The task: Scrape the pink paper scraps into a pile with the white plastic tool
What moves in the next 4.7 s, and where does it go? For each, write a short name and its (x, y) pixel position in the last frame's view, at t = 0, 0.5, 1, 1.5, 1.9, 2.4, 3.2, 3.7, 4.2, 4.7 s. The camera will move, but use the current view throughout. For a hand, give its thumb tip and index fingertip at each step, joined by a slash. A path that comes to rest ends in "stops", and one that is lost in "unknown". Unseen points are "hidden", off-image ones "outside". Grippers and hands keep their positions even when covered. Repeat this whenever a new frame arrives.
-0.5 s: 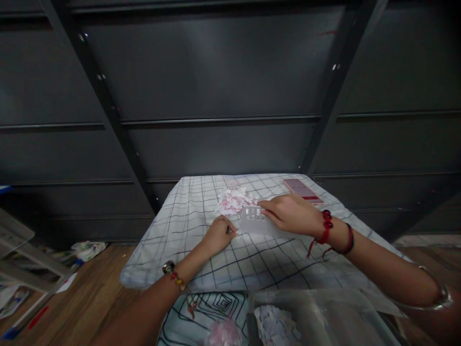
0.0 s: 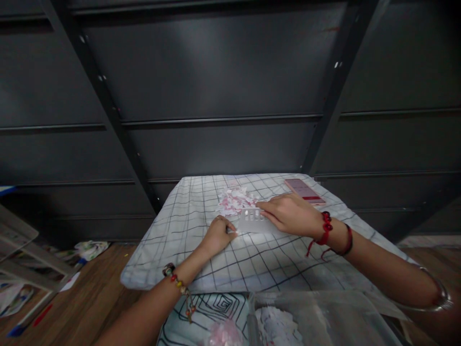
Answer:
white slotted plastic scraper: (256, 220) (256, 220) (260, 214) (263, 206) (259, 207) (251, 219) (243, 251) (244, 247) (233, 266) (254, 204)
left hand: (234, 234)/(235, 233) (235, 233)/(238, 225) (235, 234)/(239, 233) (223, 247)/(221, 226) (224, 248)/(220, 225) unknown
right hand: (262, 212)/(259, 210) (264, 210)/(263, 210) (269, 205)/(270, 206) (270, 200)/(274, 201) (267, 199)/(270, 201) (260, 216)/(259, 215) (260, 250)/(258, 255) (268, 247)/(258, 249) (259, 262)/(248, 258) (264, 199)/(262, 200)

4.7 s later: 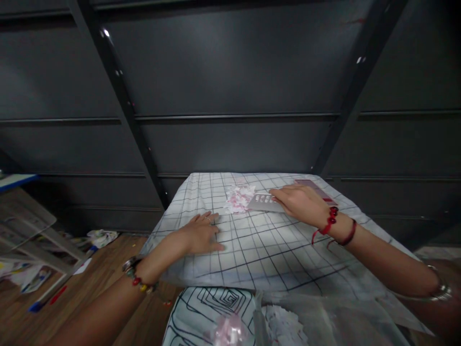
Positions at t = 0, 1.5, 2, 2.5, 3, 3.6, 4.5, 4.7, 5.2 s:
white slotted plastic scraper: (265, 202) (251, 196) (253, 202) (253, 207) (253, 210) (255, 211) (255, 207) (262, 210) (265, 208)
left hand: (224, 249)/(221, 234) (226, 219)/(220, 205) stops
right hand: (276, 197)/(274, 198) (262, 191)/(258, 189) (264, 199)/(258, 195) (265, 203)/(258, 200) (264, 205)/(259, 201) (265, 204)/(261, 201) (268, 204)/(262, 202) (274, 204)/(270, 204) (277, 203)/(273, 203)

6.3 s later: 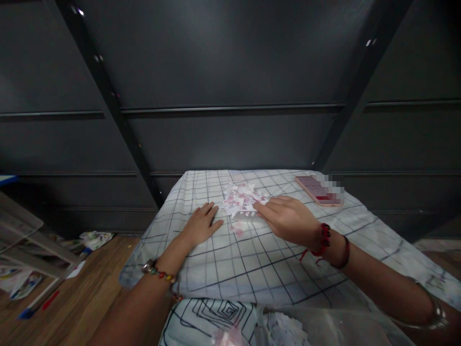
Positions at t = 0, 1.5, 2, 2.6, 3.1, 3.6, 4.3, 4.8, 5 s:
white slotted plastic scraper: (249, 216) (248, 231) (250, 242) (236, 259) (236, 288) (261, 255) (278, 191) (282, 205) (280, 192)
left hand: (221, 223)/(217, 209) (213, 249)/(214, 225) (205, 258)/(208, 232) (205, 257)/(208, 232) (205, 257)/(207, 233) (205, 257)/(207, 233) (227, 227)/(221, 209) (227, 226)/(222, 212) unknown
right hand: (261, 213)/(256, 210) (263, 227)/(259, 226) (268, 237)/(264, 237) (265, 260)/(252, 259) (265, 284)/(250, 283) (287, 251)/(277, 245) (292, 189)/(287, 186) (295, 195)/(292, 194) (292, 186)/(291, 185)

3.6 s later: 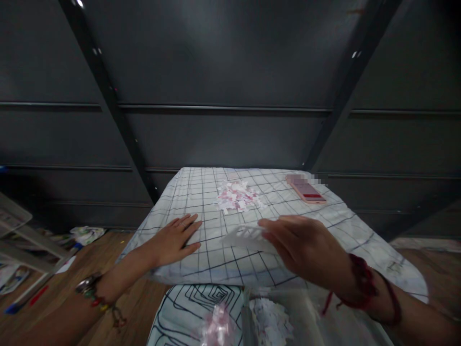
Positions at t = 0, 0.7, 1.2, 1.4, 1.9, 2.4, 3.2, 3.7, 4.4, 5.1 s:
white slotted plastic scraper: (246, 237) (267, 187) (270, 200) (269, 188) (262, 194) (257, 194) (266, 210) (264, 212) (260, 212) (260, 210)
left hand: (198, 245)/(200, 225) (220, 219)/(215, 203) (219, 218)/(215, 206) unknown
right hand: (267, 233)/(260, 230) (279, 185)/(275, 183) (281, 190)/(279, 190) (279, 182)/(279, 182) (269, 183)/(270, 185) (266, 186)/(266, 187) (276, 201)/(272, 200) (276, 206)/(272, 205) (272, 205)/(270, 205) (272, 203)/(269, 203)

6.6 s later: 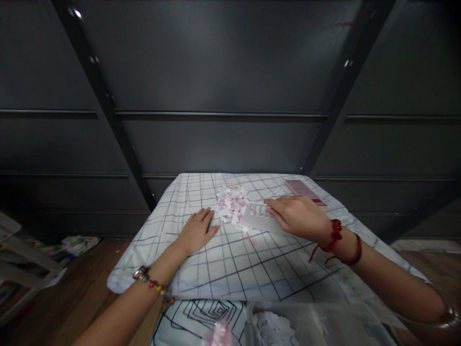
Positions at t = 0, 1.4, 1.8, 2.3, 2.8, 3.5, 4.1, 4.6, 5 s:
white slotted plastic scraper: (259, 216) (267, 213) (264, 222) (262, 224) (268, 216) (272, 217) (274, 216) (266, 228) (260, 229)
right hand: (270, 208)/(271, 210) (276, 208)/(275, 207) (274, 214)/(273, 214) (274, 218)/(273, 218) (280, 209)/(277, 208) (284, 210)/(281, 207) (285, 211)/(281, 209) (281, 224)/(277, 225) (272, 223)/(270, 222)

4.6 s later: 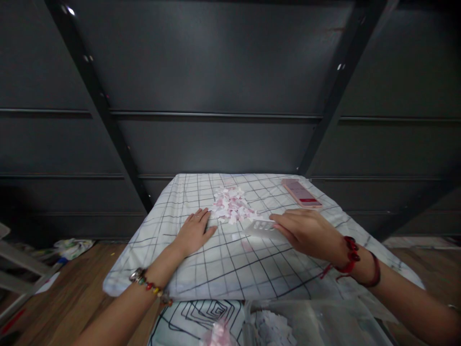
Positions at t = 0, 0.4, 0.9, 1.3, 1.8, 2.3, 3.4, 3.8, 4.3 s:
white slotted plastic scraper: (263, 228) (257, 229) (260, 222) (257, 232) (244, 254) (243, 259) (257, 198) (259, 191) (269, 198)
left hand: (216, 227)/(211, 213) (216, 227)/(212, 212) (215, 227)/(210, 209) (214, 227)/(206, 212) (198, 255)/(192, 230) (196, 256)/(192, 231) (197, 244)/(195, 231) (219, 214)/(212, 190) (219, 217)/(215, 191)
right hand: (277, 224)/(274, 225) (269, 223)/(267, 222) (270, 214)/(269, 214) (267, 226)/(264, 224) (265, 247)/(260, 248) (269, 262)/(259, 263) (266, 190)/(259, 185) (270, 185)/(260, 176) (281, 190)/(269, 185)

